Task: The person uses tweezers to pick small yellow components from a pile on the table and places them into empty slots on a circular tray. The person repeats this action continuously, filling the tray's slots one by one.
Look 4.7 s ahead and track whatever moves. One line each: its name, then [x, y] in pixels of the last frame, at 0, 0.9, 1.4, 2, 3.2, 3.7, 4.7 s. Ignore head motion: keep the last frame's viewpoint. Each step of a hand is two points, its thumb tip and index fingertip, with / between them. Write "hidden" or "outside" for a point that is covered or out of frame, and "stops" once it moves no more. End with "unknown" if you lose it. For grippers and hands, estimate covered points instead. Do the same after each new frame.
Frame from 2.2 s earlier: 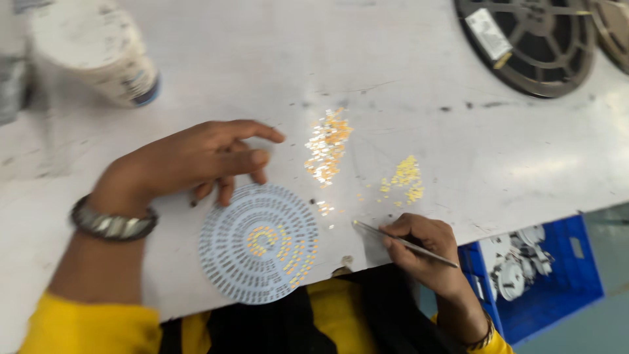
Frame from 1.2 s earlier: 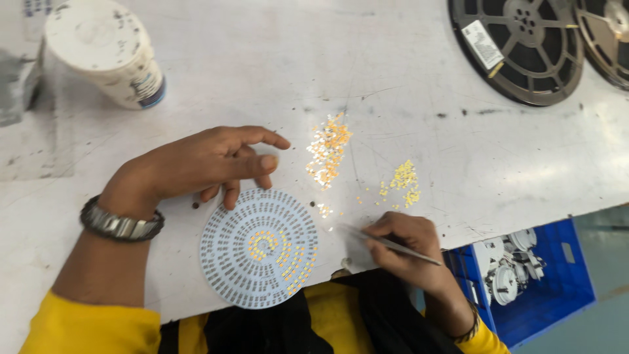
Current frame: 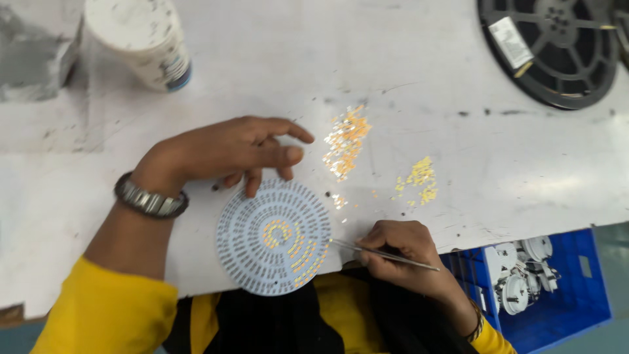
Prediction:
metal tweezers: [385, 255] [395, 276] [440, 243] [433, 233] [404, 267] [445, 239] [376, 256]
left hand: [302, 155]/[309, 139] [300, 155]/[309, 138] [287, 161]/[299, 146] [288, 161]/[298, 146] [293, 160]/[309, 142] [287, 160]/[299, 145] [306, 155]/[310, 140]
right hand: [365, 253]/[367, 247] [370, 267]/[377, 258] [416, 230]/[419, 226] [413, 224]/[417, 216] [373, 259]/[378, 251] [424, 228]/[429, 223] [353, 261]/[354, 250]

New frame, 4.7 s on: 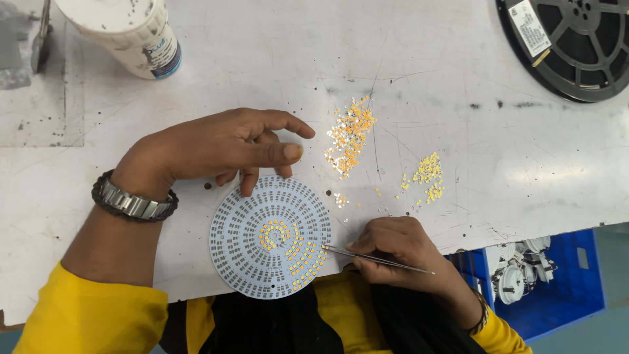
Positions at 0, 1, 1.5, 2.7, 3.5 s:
metal tweezers: [378, 260] [446, 230] [434, 234] [387, 257] [381, 257]
left hand: [305, 154]/[310, 134] [290, 161]/[296, 142] [292, 160]/[296, 143] [307, 160]/[307, 136] [309, 159]/[309, 136]
right hand: [354, 263]/[356, 252] [425, 220]/[427, 214] [413, 229]/[416, 220] [363, 260]/[369, 251] [356, 258]/[360, 250]

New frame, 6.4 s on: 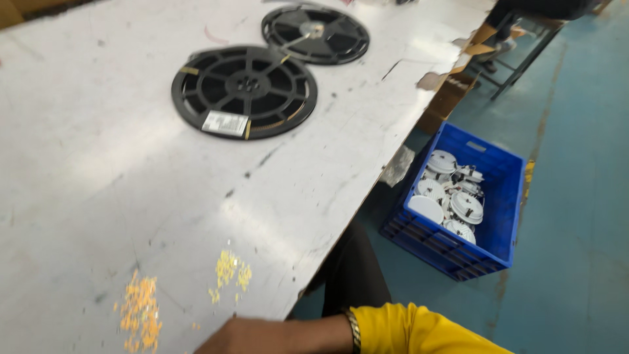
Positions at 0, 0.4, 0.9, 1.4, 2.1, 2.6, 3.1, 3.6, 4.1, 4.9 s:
metal tweezers: hidden outside [249, 336] [277, 297] [247, 315] [311, 296] [294, 320] [275, 297] [281, 331] outside
left hand: [214, 313]/[212, 295] outside outside outside outside outside/[70, 332] outside outside outside/[58, 353] outside/[57, 352]

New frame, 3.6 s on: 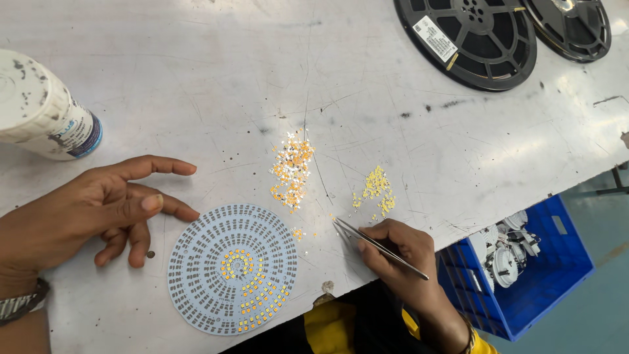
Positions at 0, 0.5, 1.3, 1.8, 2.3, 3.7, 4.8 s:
metal tweezers: [381, 249] [383, 286] [365, 307] [365, 306] [365, 307] [369, 267] [367, 269]
left hand: [165, 192]/[181, 177] [171, 196]/[200, 164] [178, 195]/[202, 164] [177, 195]/[202, 163] [178, 196]/[203, 163] [173, 196]/[195, 170] [177, 196]/[199, 168]
right hand: [361, 243]/[364, 235] [355, 276]/[362, 272] [340, 300]/[349, 291] [340, 300]/[347, 288] [338, 301]/[347, 292] [344, 260]/[349, 249] [341, 266]/[345, 255]

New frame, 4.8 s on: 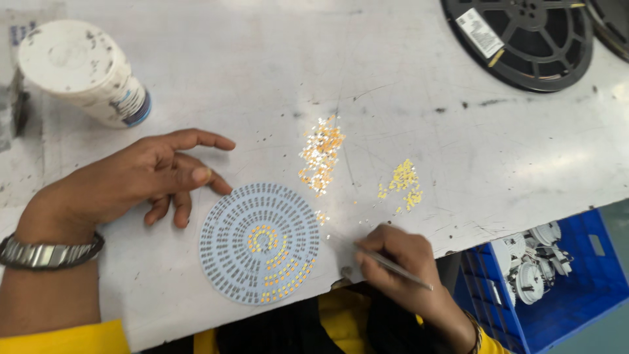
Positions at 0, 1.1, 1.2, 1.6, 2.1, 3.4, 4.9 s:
metal tweezers: [383, 262] [398, 236] [397, 236] [362, 279] [350, 265] [420, 240] [375, 234]
left hand: [210, 171]/[230, 148] [209, 171]/[228, 150] [209, 171]/[230, 149] [216, 169]/[239, 142] [222, 168]/[240, 139] [207, 175]/[221, 153] [221, 170]/[235, 149]
right hand: [358, 256]/[363, 245] [377, 227]/[381, 219] [377, 227]/[381, 219] [341, 271]/[345, 261] [326, 265]/[331, 254] [402, 231]/[402, 229] [354, 234]/[356, 221]

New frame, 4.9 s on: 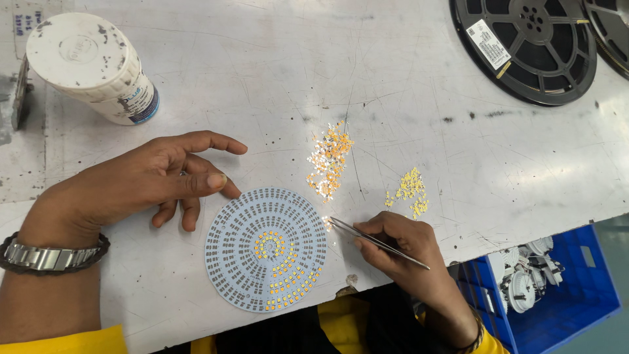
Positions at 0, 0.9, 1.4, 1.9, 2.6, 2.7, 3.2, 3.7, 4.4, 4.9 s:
metal tweezers: [379, 244] [357, 254] [396, 234] [380, 238] [361, 246] [363, 244] [397, 197] [371, 252] [386, 246] [385, 243]
left hand: [229, 177]/[241, 154] [232, 175]/[251, 146] [230, 175]/[247, 148] [230, 177]/[242, 153] [232, 174]/[250, 146] [230, 174]/[250, 147] [233, 174]/[246, 151] [249, 179]/[261, 143] [247, 181]/[258, 146] [239, 178]/[254, 151]
right hand: [358, 243]/[361, 230] [338, 262]/[336, 249] [370, 237]/[372, 229] [360, 240]/[363, 231] [345, 252]/[342, 241] [350, 249]/[347, 240] [412, 194]/[409, 205] [351, 254]/[353, 245] [357, 249]/[358, 238] [365, 244]/[368, 234]

